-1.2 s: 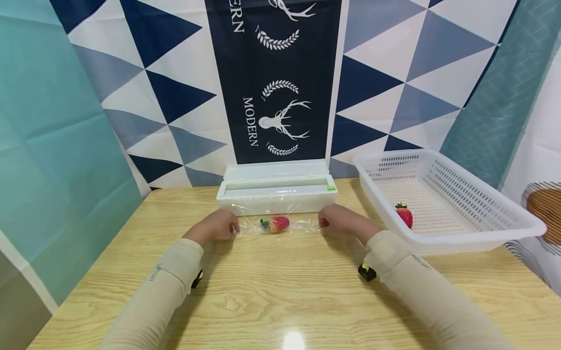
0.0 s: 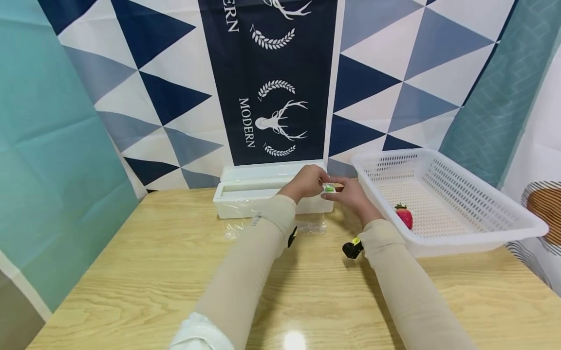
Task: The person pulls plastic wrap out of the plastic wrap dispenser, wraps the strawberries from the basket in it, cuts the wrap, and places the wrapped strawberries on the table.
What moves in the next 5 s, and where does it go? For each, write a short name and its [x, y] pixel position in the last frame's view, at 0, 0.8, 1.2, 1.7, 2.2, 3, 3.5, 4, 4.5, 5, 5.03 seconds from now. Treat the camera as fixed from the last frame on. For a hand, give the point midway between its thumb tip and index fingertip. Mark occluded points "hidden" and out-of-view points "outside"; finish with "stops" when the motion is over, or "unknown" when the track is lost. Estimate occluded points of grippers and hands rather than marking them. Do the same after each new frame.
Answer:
left hand: [334, 185] [336, 195] [332, 191] [324, 191] [317, 191] [311, 192] [303, 191] [293, 191] [286, 192] [281, 193] [281, 193]

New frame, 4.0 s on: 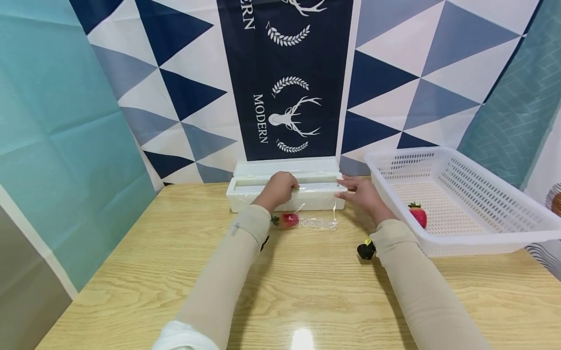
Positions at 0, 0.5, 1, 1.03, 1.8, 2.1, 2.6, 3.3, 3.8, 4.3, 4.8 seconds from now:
left hand: [304, 187] [297, 188] [293, 188] [292, 188] [275, 189] [272, 189] [267, 189] [262, 190] [253, 190] [238, 190] [243, 193]

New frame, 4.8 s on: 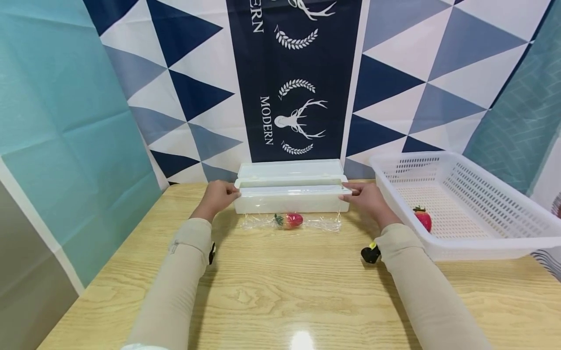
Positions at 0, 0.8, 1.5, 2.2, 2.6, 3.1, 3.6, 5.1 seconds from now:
red strawberry: [293, 221] [293, 221] [293, 218] [294, 221] [298, 236] [299, 246] [299, 245] [294, 233]
sheet of clear plastic wrap: [294, 221] [294, 221] [294, 218] [296, 220] [299, 233] [301, 245] [301, 244] [295, 233]
left hand: [248, 193] [245, 191] [283, 219] [292, 221] [293, 237] [292, 252] [293, 250] [295, 230]
right hand: [350, 190] [354, 188] [319, 216] [322, 220] [327, 233] [332, 246] [317, 245] [305, 229]

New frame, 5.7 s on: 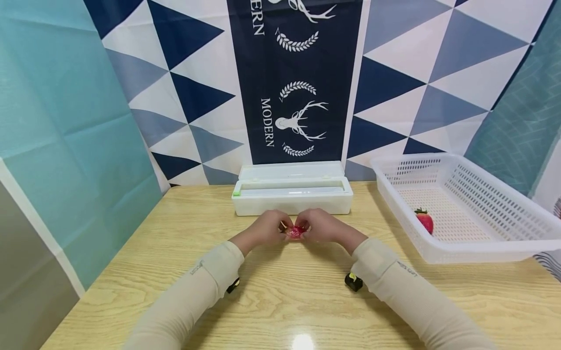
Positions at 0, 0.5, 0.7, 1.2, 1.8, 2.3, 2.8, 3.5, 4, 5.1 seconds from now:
red strawberry: [294, 232] [296, 234] [296, 234] [298, 233] [303, 210] [309, 209] [314, 206] [312, 211] [310, 210] [319, 197]
sheet of clear plastic wrap: [295, 233] [299, 235] [301, 235] [304, 233] [309, 209] [311, 208] [315, 206] [314, 209] [310, 209] [314, 198]
left hand: [299, 234] [301, 233] [306, 234] [308, 235] [314, 213] [322, 211] [326, 209] [326, 214] [323, 211] [302, 188]
right hand: [309, 234] [315, 226] [318, 223] [324, 223] [332, 211] [333, 201] [331, 200] [326, 206] [329, 205] [339, 196]

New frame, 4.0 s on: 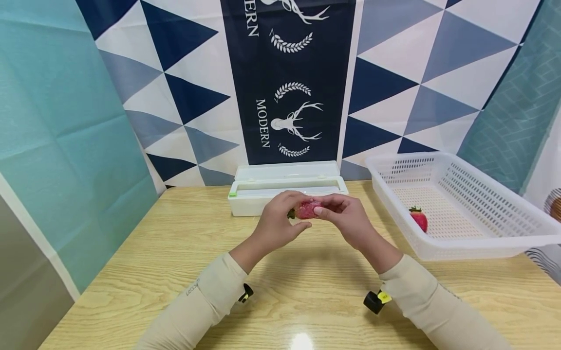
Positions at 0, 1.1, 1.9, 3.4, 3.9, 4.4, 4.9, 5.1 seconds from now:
red strawberry: [306, 210] [315, 196] [311, 202] [309, 206] [310, 209] [305, 216] stops
sheet of clear plastic wrap: [306, 209] [310, 197] [307, 202] [307, 205] [308, 209] [305, 215] stops
left hand: [319, 210] [298, 188] [308, 191] [315, 201] [316, 205] [322, 218] stops
right hand: [324, 205] [335, 195] [329, 200] [327, 205] [329, 208] [326, 210] stops

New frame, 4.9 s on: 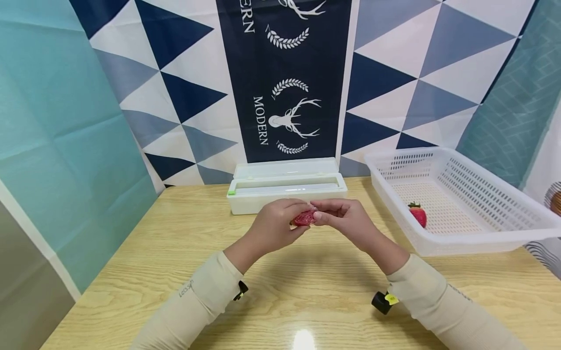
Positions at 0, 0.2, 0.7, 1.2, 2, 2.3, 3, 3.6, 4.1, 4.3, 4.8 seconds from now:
red strawberry: [303, 218] [304, 216] [294, 218] [279, 224] [229, 229] [220, 225] [207, 217] [205, 217] stops
sheet of clear plastic wrap: [303, 218] [304, 216] [295, 218] [280, 224] [230, 229] [221, 225] [208, 217] [206, 217] stops
left hand: [320, 218] [318, 218] [309, 220] [293, 227] [244, 232] [233, 228] [218, 221] [215, 222] [215, 223] [215, 220] [234, 196]
right hand: [322, 210] [323, 208] [326, 213] [327, 227] [333, 236] [334, 239] [334, 242] [331, 243] [329, 225] [332, 216] [343, 184]

